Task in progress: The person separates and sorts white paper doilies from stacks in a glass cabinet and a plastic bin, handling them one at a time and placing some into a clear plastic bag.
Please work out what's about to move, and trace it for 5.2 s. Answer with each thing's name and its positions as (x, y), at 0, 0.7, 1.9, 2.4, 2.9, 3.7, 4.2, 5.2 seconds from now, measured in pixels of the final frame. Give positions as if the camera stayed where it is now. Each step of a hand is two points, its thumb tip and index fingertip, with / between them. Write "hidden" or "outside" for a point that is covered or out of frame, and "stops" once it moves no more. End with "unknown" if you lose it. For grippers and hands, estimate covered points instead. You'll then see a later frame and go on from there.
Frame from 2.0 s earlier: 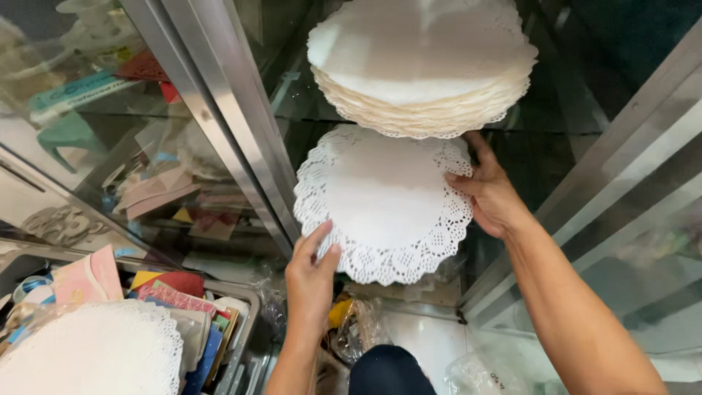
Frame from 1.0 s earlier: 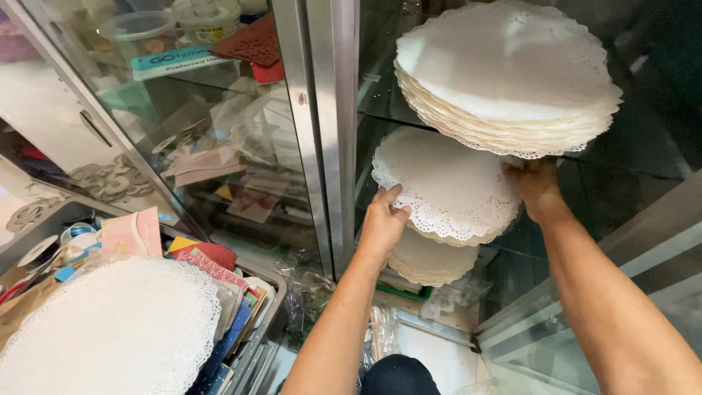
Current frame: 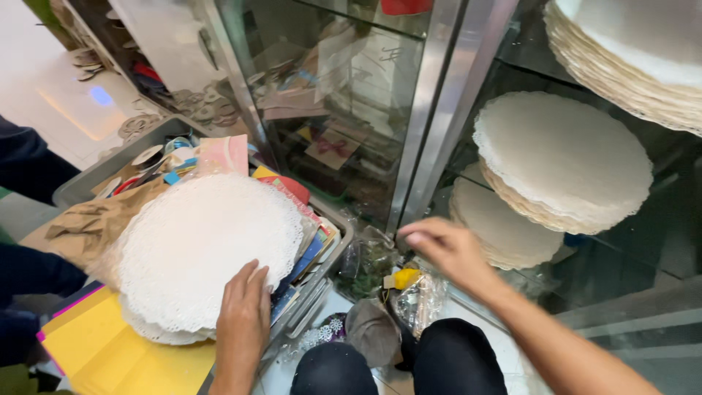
white paper doily: (208, 250) (208, 250) (209, 252) (262, 233) (316, 259) (460, 231) (567, 165) (557, 158)
left hand: (268, 290)/(266, 267) (280, 290)/(261, 255) (261, 302)/(262, 283) (216, 314)/(192, 301) (274, 273)/(295, 222) (428, 243)/(408, 200) (514, 185)/(480, 155) (421, 256)/(414, 226)
right hand: (410, 240)/(399, 232) (299, 265)/(289, 258) (279, 218)/(268, 227) (299, 226)/(298, 197) (398, 279)/(348, 280) (563, 239)/(582, 178) (637, 173)/(643, 153) (635, 171)/(654, 131)

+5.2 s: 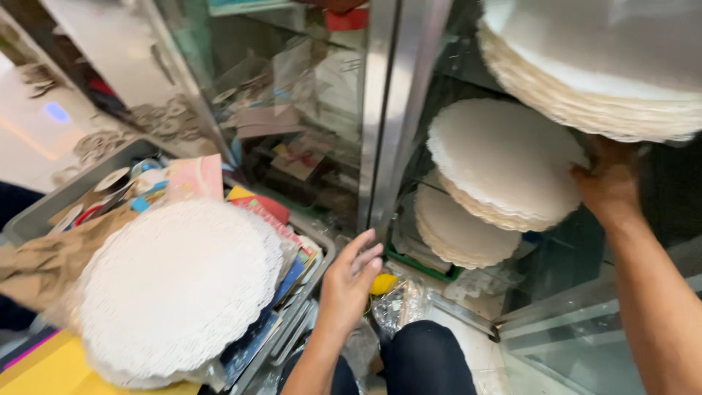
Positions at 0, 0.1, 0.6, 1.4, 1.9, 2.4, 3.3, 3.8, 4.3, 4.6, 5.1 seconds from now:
white paper doily: (181, 286) (181, 286) (181, 286) (181, 286) (181, 286) (178, 285) (170, 277) (150, 277) (207, 284) (229, 297) (291, 295)
left hand: (378, 262)/(372, 233) (340, 288)/(327, 255) (240, 329)/(227, 301) (251, 314)/(233, 284) (256, 317)/(234, 284) (236, 313)/(238, 314) (174, 299)/(169, 288) (126, 317)/(119, 305) (117, 325)/(102, 321) (141, 320)/(122, 315) (201, 298)/(171, 280)
right hand: (574, 168)/(587, 131) (562, 175)/(586, 130) (293, 304)/(282, 292) (274, 303)/(266, 287) (272, 299)/(265, 284) (268, 304)/(261, 296) (246, 291)/(241, 278) (275, 308)/(284, 283) (291, 274)/(286, 261) (315, 263)/(295, 263) (371, 268)/(387, 208)

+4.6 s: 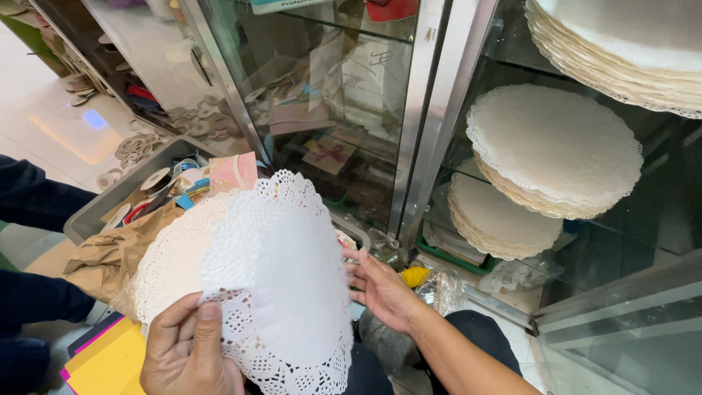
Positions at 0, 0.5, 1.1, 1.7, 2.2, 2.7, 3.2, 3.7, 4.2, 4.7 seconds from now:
white paper doily: (280, 285) (342, 282) (539, 188) (551, 154) stops
left hand: (210, 303)/(192, 299) (259, 285)/(230, 267) (467, 210)/(462, 188) (515, 203)/(508, 177) (431, 247)/(422, 221) (272, 316)/(262, 286) (303, 335)/(278, 291) (296, 330)/(277, 296) (289, 332)/(283, 318) (278, 325)/(279, 318)
right hand: (362, 251)/(341, 253) (420, 255)/(431, 197) (608, 172)/(602, 146) (620, 156)/(626, 141) (624, 153)/(633, 132) (550, 176)/(546, 154) (334, 302)/(324, 296) (322, 316)/(312, 307) (309, 322)/(300, 314) (298, 318)/(288, 309)

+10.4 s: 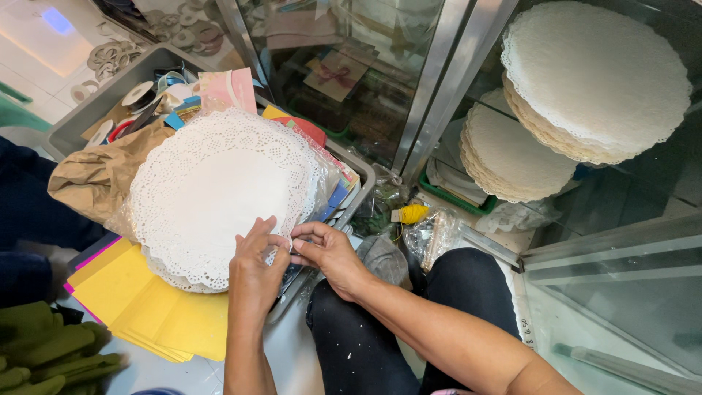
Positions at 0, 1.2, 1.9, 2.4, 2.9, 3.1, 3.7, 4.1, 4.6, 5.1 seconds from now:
white paper doily: (216, 199) (212, 199) (211, 199) (234, 185) (411, 179) (519, 152) (601, 85) (591, 82) (603, 77) (603, 77)
left hand: (285, 250)/(288, 249) (266, 243)/(269, 240) (253, 239)/(256, 237) (135, 227)/(134, 216) (309, 158)/(304, 150) (417, 141)/(410, 142) (540, 106)/(528, 76) (519, 120)/(514, 98) (345, 219)/(330, 187) (306, 270)/(285, 234)
right hand: (294, 243)/(292, 235) (292, 247)/(285, 240) (295, 240)/(298, 231) (336, 213)/(356, 175) (507, 181)/(500, 139) (613, 152)/(627, 110) (659, 121)/(677, 101) (634, 128)/(668, 98) (494, 167)/(491, 147) (324, 240)/(319, 227)

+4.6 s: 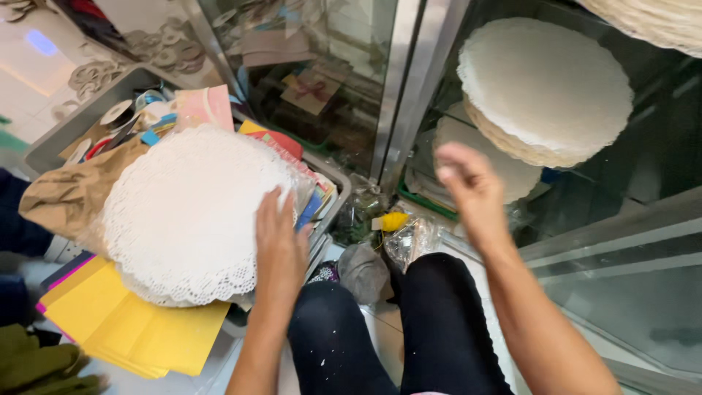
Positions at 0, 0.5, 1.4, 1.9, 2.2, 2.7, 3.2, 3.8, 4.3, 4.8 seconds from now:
white paper doily: (200, 214) (200, 214) (201, 211) (278, 212) (351, 205) (508, 151) (562, 101) (553, 94) (551, 92) (546, 92)
left hand: (308, 224)/(292, 193) (274, 275)/(252, 241) (201, 274)/(232, 245) (191, 255)/(173, 236) (271, 232)/(250, 207) (437, 177)/(437, 142) (500, 125)/(490, 100) (516, 143)/(488, 115) (502, 153)/(493, 127) (269, 241)/(266, 217)
right hand: (442, 169)/(439, 151) (291, 245)/(287, 233) (308, 228)/(312, 195) (373, 216)/(368, 178) (437, 210)/(439, 164) (586, 153)/(598, 123) (631, 116)/(643, 97) (613, 121)/(643, 104) (587, 116)/(621, 95) (422, 191)/(413, 180)

